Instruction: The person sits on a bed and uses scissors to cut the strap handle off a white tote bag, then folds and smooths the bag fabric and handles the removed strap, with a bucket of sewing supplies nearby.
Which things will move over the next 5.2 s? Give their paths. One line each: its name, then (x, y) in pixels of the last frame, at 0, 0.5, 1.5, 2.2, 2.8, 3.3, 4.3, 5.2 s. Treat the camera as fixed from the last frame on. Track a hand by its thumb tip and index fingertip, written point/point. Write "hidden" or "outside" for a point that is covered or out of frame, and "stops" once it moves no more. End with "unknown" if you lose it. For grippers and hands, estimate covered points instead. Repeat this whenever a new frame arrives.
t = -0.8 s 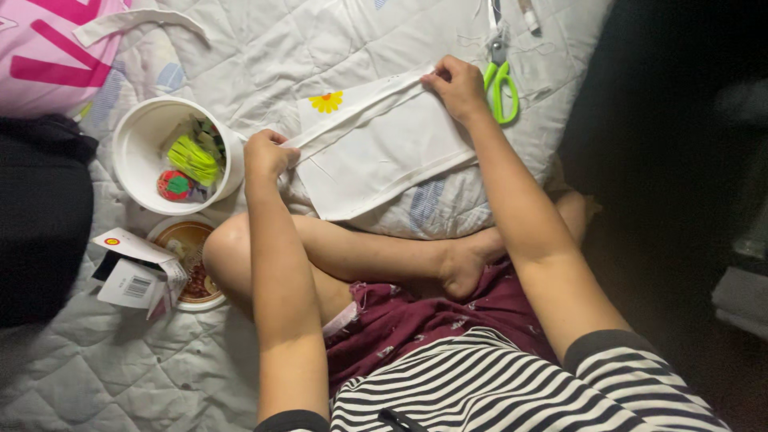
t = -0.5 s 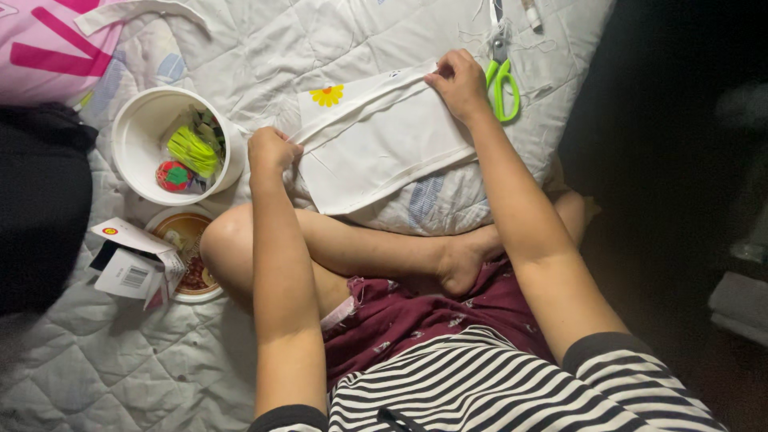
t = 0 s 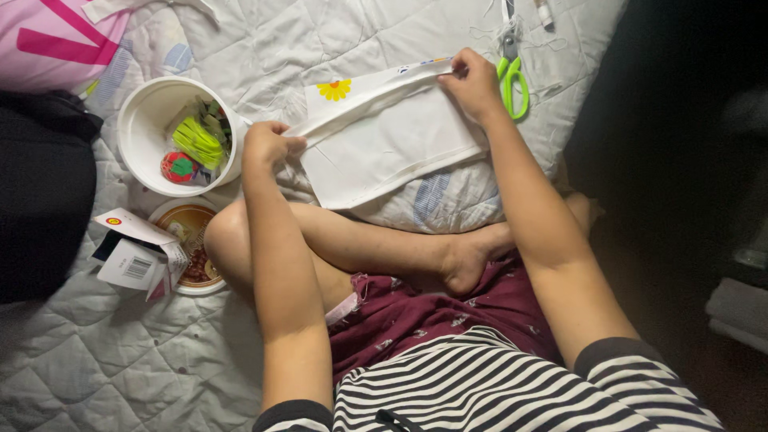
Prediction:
white tote bag fabric panel: (391, 142) (396, 117) stops
white fabric strap: (371, 101) (388, 69) (389, 68) (388, 69) (389, 70) (389, 69) (382, 64) (381, 70)
left hand: (303, 142)/(295, 136) (310, 90)/(299, 84) (306, 91)/(301, 96) (304, 92)/(296, 91) (308, 92)/(297, 97) (306, 91)/(295, 91) (303, 86)/(294, 77) (302, 92)/(285, 79)
right hand: (440, 78)/(453, 69) (463, 66)/(474, 51) (469, 62)/(480, 50) (470, 62)/(478, 53) (469, 60)/(474, 52) (471, 56)/(480, 53) (478, 56)/(470, 47) (454, 78)/(466, 58)

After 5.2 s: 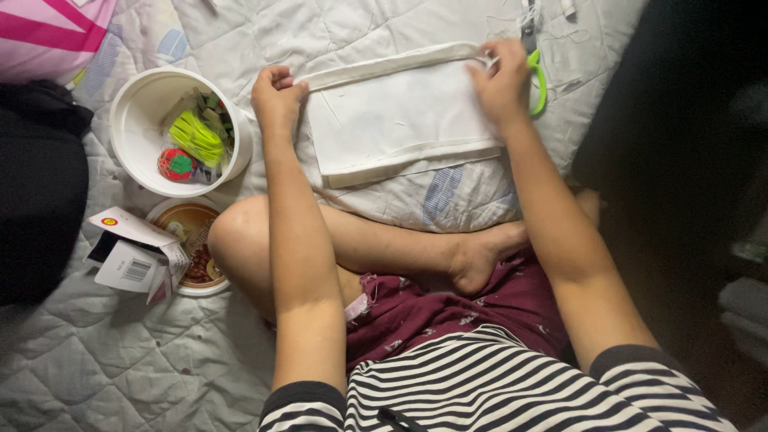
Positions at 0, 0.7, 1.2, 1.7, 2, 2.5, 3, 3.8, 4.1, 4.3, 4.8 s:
white tote bag fabric panel: (404, 118) (404, 136) (412, 145) (415, 139) (413, 138) (405, 138) (405, 138) stops
white fabric strap: (389, 64) (395, 66) (408, 63) (402, 74) (400, 74) (394, 76) (396, 79) (397, 91) (404, 86) stops
left hand: (306, 86)/(288, 72) (310, 88)/(302, 88) (355, 87)/(348, 70) (373, 94)/(374, 87) (363, 94)/(372, 87) (365, 87)/(371, 80) (355, 91)/(347, 68) (355, 93)/(353, 81) (374, 101)/(374, 77) (399, 89)/(400, 71) (397, 87)/(396, 77)
right hand: (464, 72)/(477, 51) (431, 179)/(431, 173) (459, 117)/(468, 91) (470, 90)/(473, 80) (463, 91)/(466, 81) (423, 80)/(427, 76) (443, 79)/(447, 51) (454, 70)/(455, 61) (464, 80)/(484, 61) (459, 91)/(486, 65) (460, 86)/(469, 76)

